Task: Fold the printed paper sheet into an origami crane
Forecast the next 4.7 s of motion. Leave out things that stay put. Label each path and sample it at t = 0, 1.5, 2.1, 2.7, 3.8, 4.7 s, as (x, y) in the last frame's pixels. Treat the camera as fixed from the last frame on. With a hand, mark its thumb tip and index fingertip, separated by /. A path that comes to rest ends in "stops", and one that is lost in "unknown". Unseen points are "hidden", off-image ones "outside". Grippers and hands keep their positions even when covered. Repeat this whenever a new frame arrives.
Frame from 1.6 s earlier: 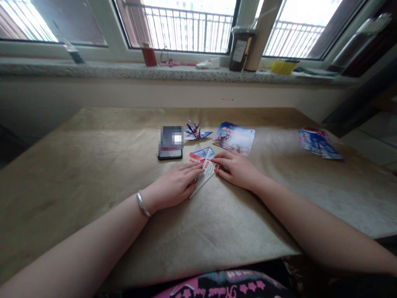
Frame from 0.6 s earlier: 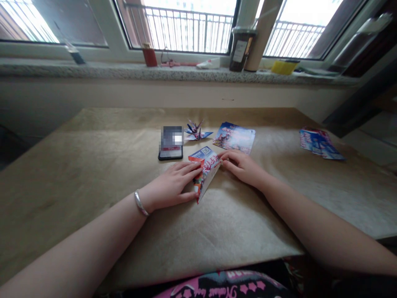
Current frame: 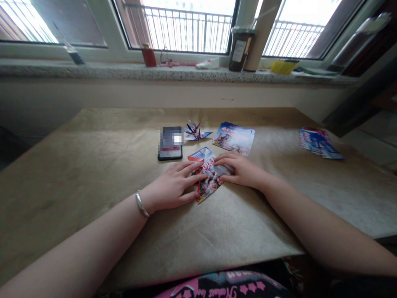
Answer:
folded printed paper sheet: (206, 171) (202, 172) (202, 173) (203, 171) (202, 162) (203, 162)
left hand: (198, 194)/(208, 176) (185, 177)/(194, 168) (183, 177)/(194, 170) (178, 175)/(181, 173) (182, 168)/(178, 169) (180, 168)/(179, 165)
right hand: (220, 179)/(213, 167) (220, 189)/(210, 175) (222, 177)/(218, 180) (225, 175)/(221, 177) (221, 167)/(223, 165) (224, 165)/(225, 163)

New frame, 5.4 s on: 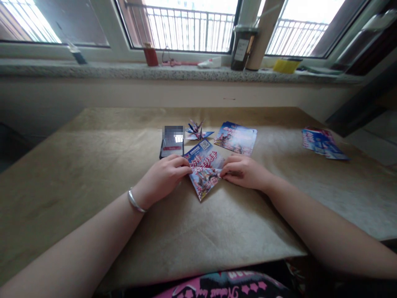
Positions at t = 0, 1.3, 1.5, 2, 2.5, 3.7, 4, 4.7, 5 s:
left hand: (185, 171)/(192, 174) (191, 188)/(194, 181) (195, 187)/(192, 181) (201, 184)/(196, 188) (195, 173)/(194, 176) (193, 171)/(189, 172) (193, 172)/(192, 174) (199, 183)/(199, 181) (199, 185)/(200, 181)
right hand: (225, 176)/(222, 179) (222, 177)/(221, 180) (222, 175)/(221, 179) (221, 177)/(220, 181) (219, 176)/(218, 178) (217, 175)/(209, 177) (218, 175)/(210, 177) (217, 175)/(210, 177) (219, 174)/(214, 177)

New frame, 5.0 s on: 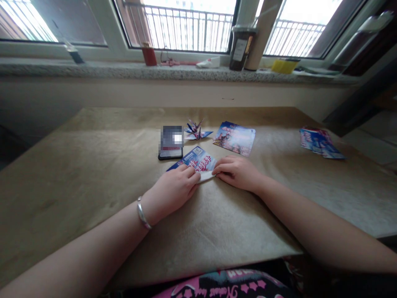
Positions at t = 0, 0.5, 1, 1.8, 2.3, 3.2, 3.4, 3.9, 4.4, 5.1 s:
left hand: (198, 185)/(199, 181) (198, 185)/(202, 178) (199, 185)/(204, 177) (204, 191)/(209, 176) (199, 195)/(207, 182) stops
right hand: (218, 174)/(213, 177) (218, 174)/(214, 175) (220, 174)/(217, 176) (220, 176)/(217, 179) (217, 179)/(212, 181) (217, 179)/(213, 183) (218, 178)/(215, 181) (222, 176)/(219, 180) (227, 174)/(224, 179) (235, 171)/(230, 176)

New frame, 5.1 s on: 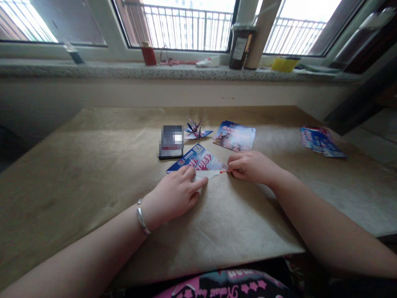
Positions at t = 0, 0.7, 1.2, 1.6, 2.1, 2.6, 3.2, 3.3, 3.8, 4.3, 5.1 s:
left hand: (199, 192)/(206, 182) (198, 191)/(206, 181) (199, 191)/(206, 182) (199, 192)/(206, 181) (201, 191)/(208, 181) (202, 187)/(210, 179) (201, 186)/(203, 184) (201, 186)/(203, 184) (197, 186)/(201, 187) (194, 187)/(197, 191) (188, 189)/(188, 195)
right hand: (234, 170)/(229, 174) (237, 170)/(232, 174) (237, 167)/(232, 170) (222, 177)/(215, 178) (218, 179)/(213, 182) (218, 178)/(213, 181) (218, 178)/(213, 181) stops

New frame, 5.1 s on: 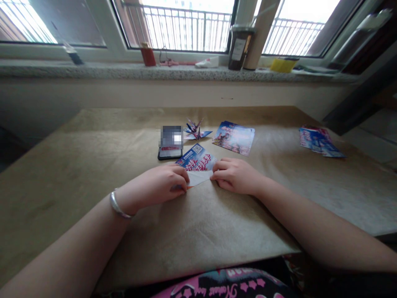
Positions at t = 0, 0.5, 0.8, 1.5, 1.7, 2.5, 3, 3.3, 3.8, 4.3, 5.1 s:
folded printed paper sheet: (198, 166) (199, 167) (198, 166) (199, 164) (199, 163) (209, 173) (212, 177) (206, 171) (205, 168) stops
left hand: (185, 190)/(185, 195) (182, 193)/(182, 199) (189, 187)/(189, 185) (193, 185)/(201, 182) (195, 190)/(205, 184) (197, 189)/(208, 192) (190, 183)/(202, 188) (185, 178)/(197, 177) (193, 186)/(197, 169) (189, 182)/(200, 170) (190, 181)/(202, 175)
right hand: (218, 179)/(212, 181) (219, 178)/(214, 181) (218, 178)/(214, 181) (224, 170)/(223, 172) (224, 167)/(218, 167) (222, 170)/(215, 159) (224, 165)/(222, 166) (225, 163)/(221, 164) (221, 170)/(217, 169) (220, 186)/(211, 176) (220, 181)/(217, 184)

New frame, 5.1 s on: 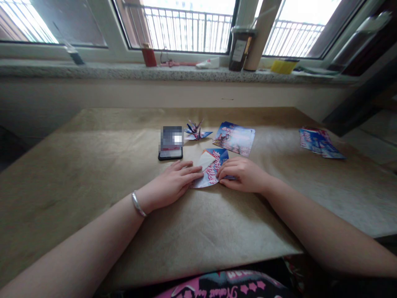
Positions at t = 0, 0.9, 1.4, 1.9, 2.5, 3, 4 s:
left hand: (193, 181)/(205, 175) (198, 184)/(204, 181) (199, 187)/(207, 180) (200, 190)/(209, 179) (203, 195)/(210, 179) (203, 196)/(209, 179) (194, 188)/(206, 181)
right hand: (222, 181)/(220, 184) (219, 173)/(221, 174) (219, 168)/(223, 169) (218, 167)/(222, 168) (219, 165)/(225, 166) (217, 170)/(218, 171) (215, 180)/(211, 176)

